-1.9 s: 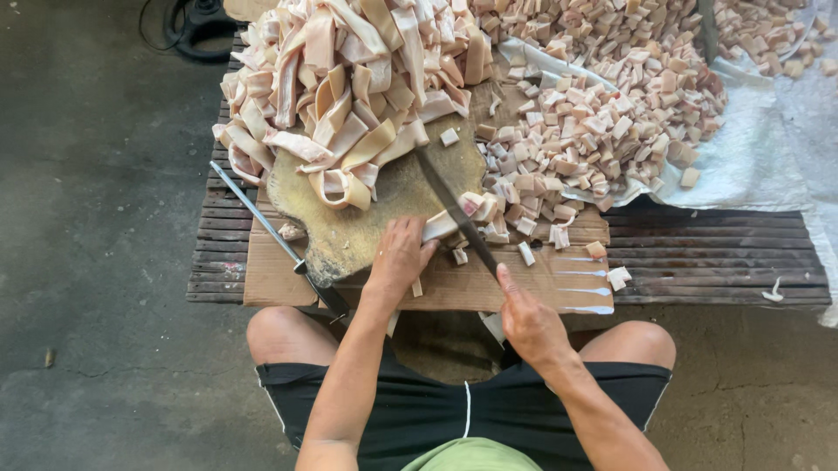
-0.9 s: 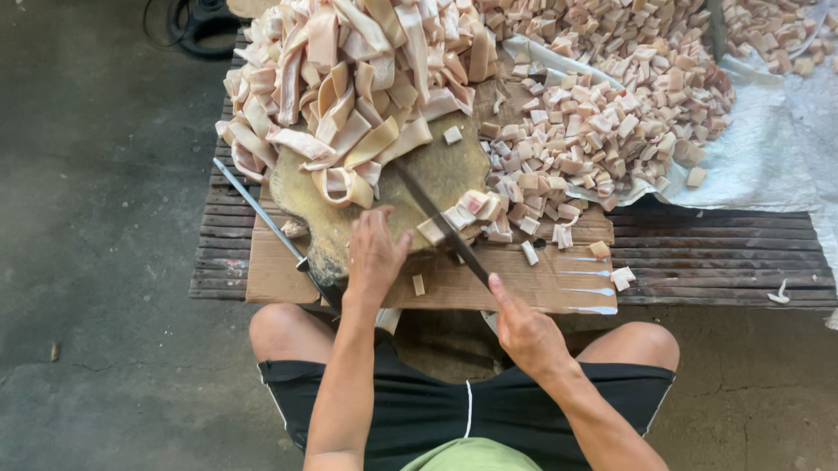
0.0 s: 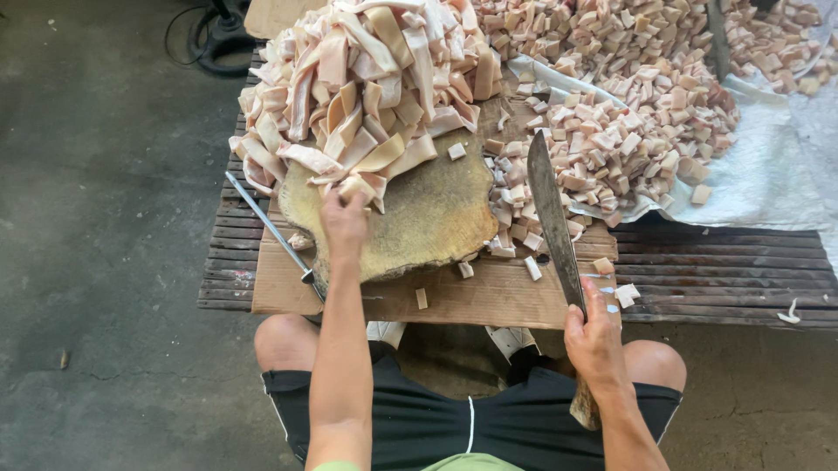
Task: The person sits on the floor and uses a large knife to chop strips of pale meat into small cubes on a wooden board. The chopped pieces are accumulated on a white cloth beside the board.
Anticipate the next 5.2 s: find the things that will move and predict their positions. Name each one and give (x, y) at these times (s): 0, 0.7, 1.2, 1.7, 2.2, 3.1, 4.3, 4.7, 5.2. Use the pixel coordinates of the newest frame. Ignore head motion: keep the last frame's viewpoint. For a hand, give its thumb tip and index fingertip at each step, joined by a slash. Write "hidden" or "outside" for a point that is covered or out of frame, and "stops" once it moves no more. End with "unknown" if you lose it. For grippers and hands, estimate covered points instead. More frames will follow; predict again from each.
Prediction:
large machete-like knife: (563, 262) (548, 235) (513, 244) (495, 244) (489, 245) (463, 264) (496, 257) (531, 257) (502, 241)
curled pale meat strip: (357, 191) (448, 232) (443, 240) (444, 239) (441, 236) (433, 243) hidden hidden hidden
flat tan meat strip: (380, 157) (380, 157) (380, 157) (380, 157) (380, 157) (380, 157) (382, 171) (457, 221) (451, 231)
left hand: (361, 193)/(358, 189) (410, 253)/(429, 232) (408, 262)/(427, 247) (412, 260)/(429, 247) (415, 262)/(432, 245) (413, 247)/(411, 235) (383, 178)/(386, 174) (432, 245)/(445, 233) (407, 256)/(417, 242)
right hand: (576, 297)/(585, 277) (562, 313)/(576, 279) (536, 314)/(543, 271) (523, 315)/(528, 271) (513, 310)/(519, 270) (497, 325)/(495, 287) (527, 318)/(531, 286) (547, 303)/(551, 272) (524, 308)/(530, 273)

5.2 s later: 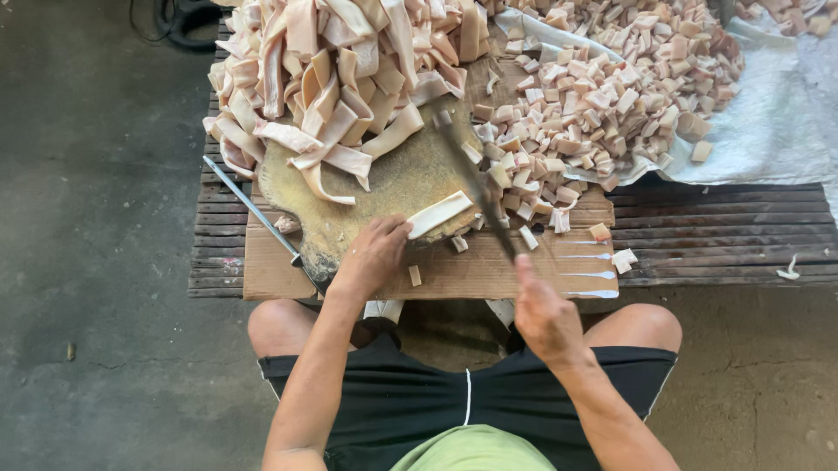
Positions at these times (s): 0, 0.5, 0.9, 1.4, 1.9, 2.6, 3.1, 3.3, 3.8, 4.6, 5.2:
large machete-like knife: (495, 220) (475, 221) (508, 209) (476, 214) (451, 259) (536, 231) (537, 202) (487, 205) (475, 212) (482, 213) (456, 267)
thin curved meat strip: (322, 192) (322, 192) (322, 192) (322, 192) (322, 192) (403, 194) (432, 206) (441, 210) (429, 218) (418, 222) (442, 203)
left hand: (397, 241)/(407, 225) (399, 241)/(413, 230) (402, 239)/(415, 231) (401, 232)/(409, 229) (336, 196)/(295, 194) (390, 209)/(402, 192) (424, 226)/(424, 204) (431, 228)/(433, 207) (410, 240)/(404, 227) (417, 236)/(405, 221) (325, 190)/(320, 177)
right hand: (520, 287)/(525, 252) (510, 291)/(509, 255) (525, 290)/(541, 256) (510, 295)/(512, 266) (498, 321)/(497, 282) (553, 286)/(560, 255) (556, 290)/(570, 256) (517, 287)/(518, 271) (509, 291)/(512, 256) (515, 297)/(523, 264) (498, 324)/(501, 287)

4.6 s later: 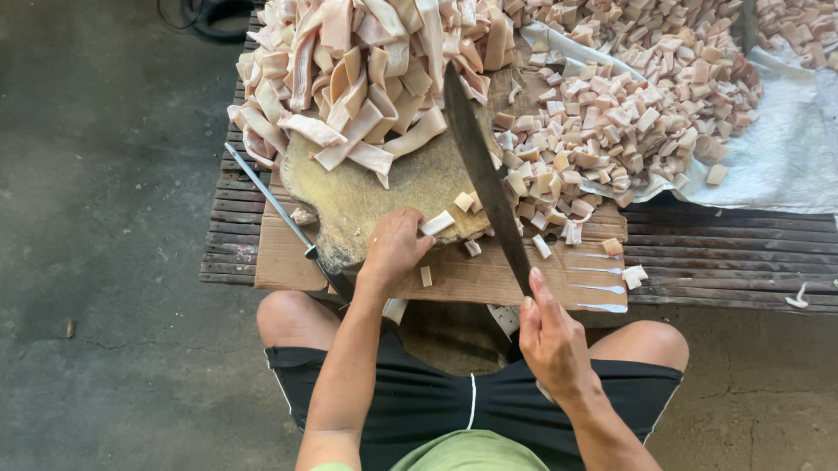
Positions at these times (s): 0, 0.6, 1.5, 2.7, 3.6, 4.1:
large machete-like knife: (501, 220) (469, 272) (566, 245) (527, 214) (504, 238) (491, 239)
thin curved meat strip: (436, 224) (460, 207) hidden hidden hidden hidden
wide pinkish meat strip: (418, 136) (418, 136) (469, 163) (446, 229) stops
left hand: (432, 238)/(421, 222) (345, 186)/(340, 172) (443, 172)/(450, 163) (418, 248)/(412, 239) (433, 247)/(426, 227) (444, 241)/(430, 219)
right hand: (528, 305)/(540, 273) (508, 332)/(513, 295) (574, 299)/(587, 265) (546, 302)/(561, 262) (524, 302)/(533, 263) (515, 303)/(520, 263)

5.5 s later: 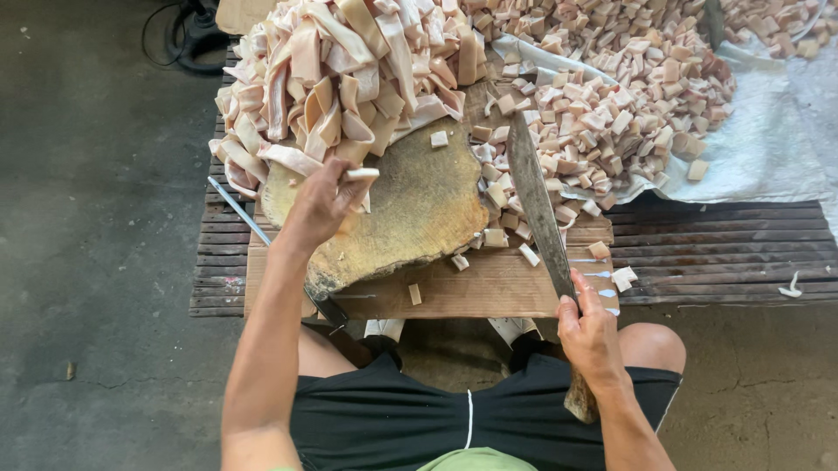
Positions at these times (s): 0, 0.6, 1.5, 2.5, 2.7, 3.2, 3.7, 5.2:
large machete-like knife: (551, 251) (522, 250) (493, 235) (468, 240) (480, 235) (480, 237) (474, 254) (516, 218)
long pale pink meat strip: (354, 177) (435, 211) (439, 233) (441, 229) (434, 235) (428, 238) (438, 228) hidden
flat white meat strip: (363, 196) (374, 212) (374, 212) (374, 212) (374, 212) (374, 212) (374, 212) (437, 236)
left hand: (364, 184)/(360, 175) (447, 231)/(432, 197) (424, 260)/(414, 234) (407, 258)/(422, 243) (408, 261)/(420, 248) (409, 251)/(420, 239) (380, 241)/(362, 223) (418, 261)/(408, 237)
right hand: (567, 301)/(573, 272) (535, 304)/(548, 269) (515, 306)/(520, 267) (506, 307)/(501, 267) (513, 305)/(516, 264) (514, 312)/(521, 271) (508, 318)/(513, 281) (527, 300)/(544, 268)

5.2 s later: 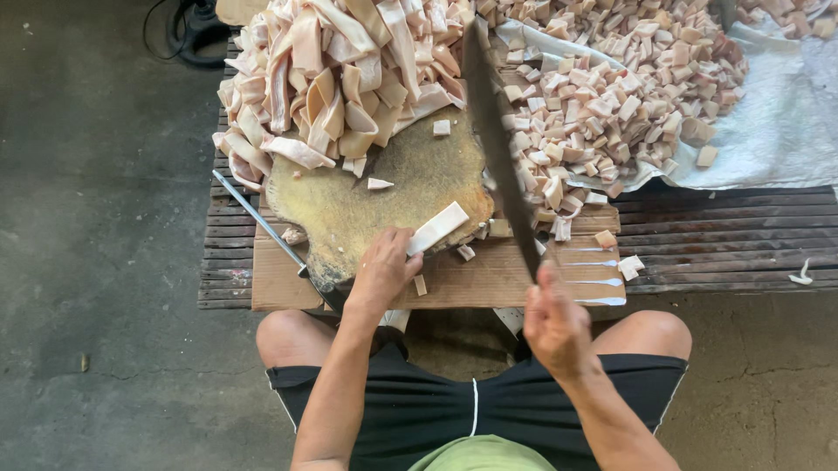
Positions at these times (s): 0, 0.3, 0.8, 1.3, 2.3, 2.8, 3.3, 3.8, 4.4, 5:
large machete-like knife: (515, 209) (506, 218) (501, 222) (496, 221) (544, 213) (473, 200) (443, 134) stops
bunch of pale meat strips: hidden hidden hidden hidden (237, 156) (237, 156) (271, 142) (294, 148) (307, 151) (322, 158)
left hand: (419, 256)/(409, 231) (423, 250)/(415, 230) (428, 245)/(418, 223) (433, 243)/(417, 214) (395, 227)/(385, 211) (317, 199)/(284, 182) (281, 156)/(286, 148) (271, 134)/(295, 124) (289, 157)/(309, 140) (278, 148)/(229, 122)
right hand: (528, 292)/(545, 259) (532, 293)/(538, 254) (528, 296)/(533, 256) (523, 297)/(530, 261) (550, 254)/(561, 227) (483, 225)/(491, 203) (272, 142)/(276, 111) (283, 141)/(295, 125) (324, 155)/(331, 133) (269, 111)/(239, 83)

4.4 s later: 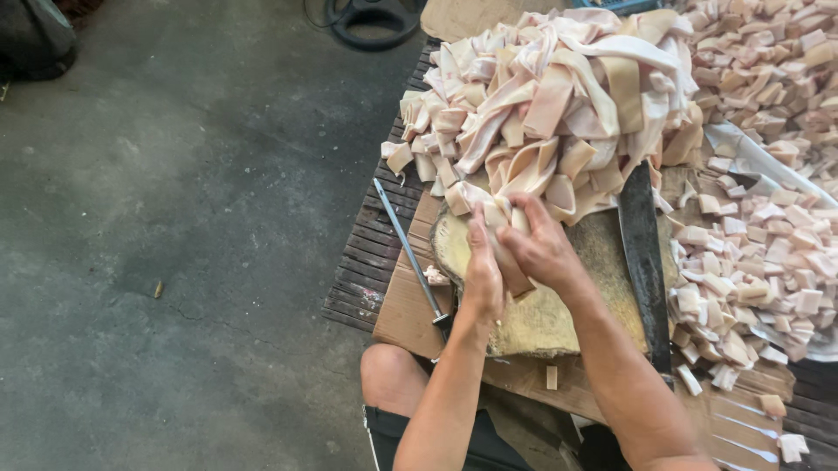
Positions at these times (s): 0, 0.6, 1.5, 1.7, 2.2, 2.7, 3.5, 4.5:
large machete-like knife: (648, 288) (648, 288) (648, 288) (648, 288) (648, 288) (648, 288) (648, 288) (797, 443)
bunch of pale meat strips: (498, 229) (515, 245) stops
handful of pale meat strips: hidden (429, 142) (425, 151) (432, 142) (557, 225) (617, 356) (617, 356) hidden
small clump of pale meat strips: hidden hidden hidden hidden (434, 160) (459, 200) (455, 224) (505, 285)
left hand: (469, 224)/(481, 201) (432, 189)/(393, 149) (450, 171)/(426, 144) (445, 170)/(433, 140) (543, 273)/(528, 209) (467, 247)/(427, 186) (467, 243)/(457, 206) (525, 292)/(513, 266)
right hand: (503, 231)/(509, 202) (446, 155)/(426, 118) (432, 150)/(427, 144) (445, 150)/(438, 143) (540, 249)/(544, 221) (487, 235)/(478, 184) (464, 229)/(466, 214) (705, 377)/(731, 365)

